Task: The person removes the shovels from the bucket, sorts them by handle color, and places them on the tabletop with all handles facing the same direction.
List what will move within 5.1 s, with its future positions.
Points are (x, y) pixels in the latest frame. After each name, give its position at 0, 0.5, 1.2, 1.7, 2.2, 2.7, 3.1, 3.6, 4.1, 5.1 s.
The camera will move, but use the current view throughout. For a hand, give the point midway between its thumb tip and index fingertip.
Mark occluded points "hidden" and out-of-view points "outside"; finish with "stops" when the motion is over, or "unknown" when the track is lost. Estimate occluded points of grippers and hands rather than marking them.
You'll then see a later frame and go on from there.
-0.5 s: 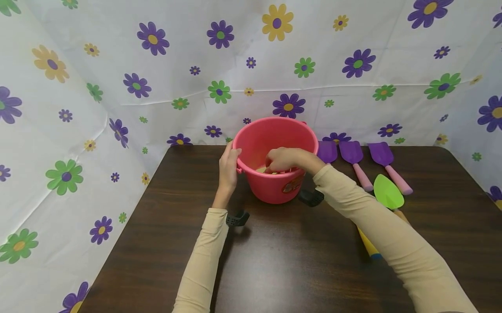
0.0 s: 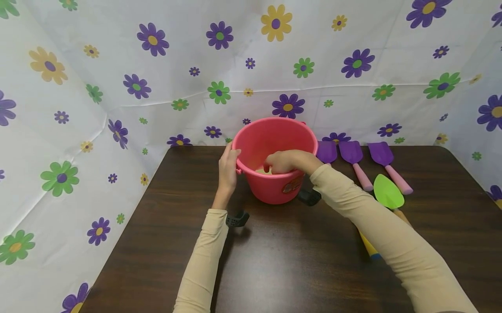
light green shovel with wooden handle: (267, 170) (268, 170) (268, 170) (267, 168) (269, 168) (271, 165) (273, 160) (286, 140) (308, 121) (389, 98)
right hand: (270, 177) (272, 177) (272, 179) (271, 175) (270, 167) (273, 158) (278, 148) (302, 129) (335, 115) (433, 101)

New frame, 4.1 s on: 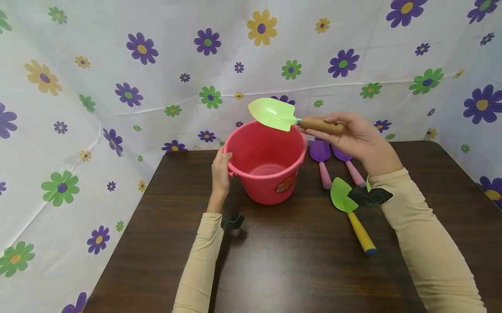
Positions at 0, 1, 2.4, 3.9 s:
light green shovel with wooden handle: (296, 121) (373, 96) hidden (438, 178)
right hand: (322, 114) (415, 97) unknown

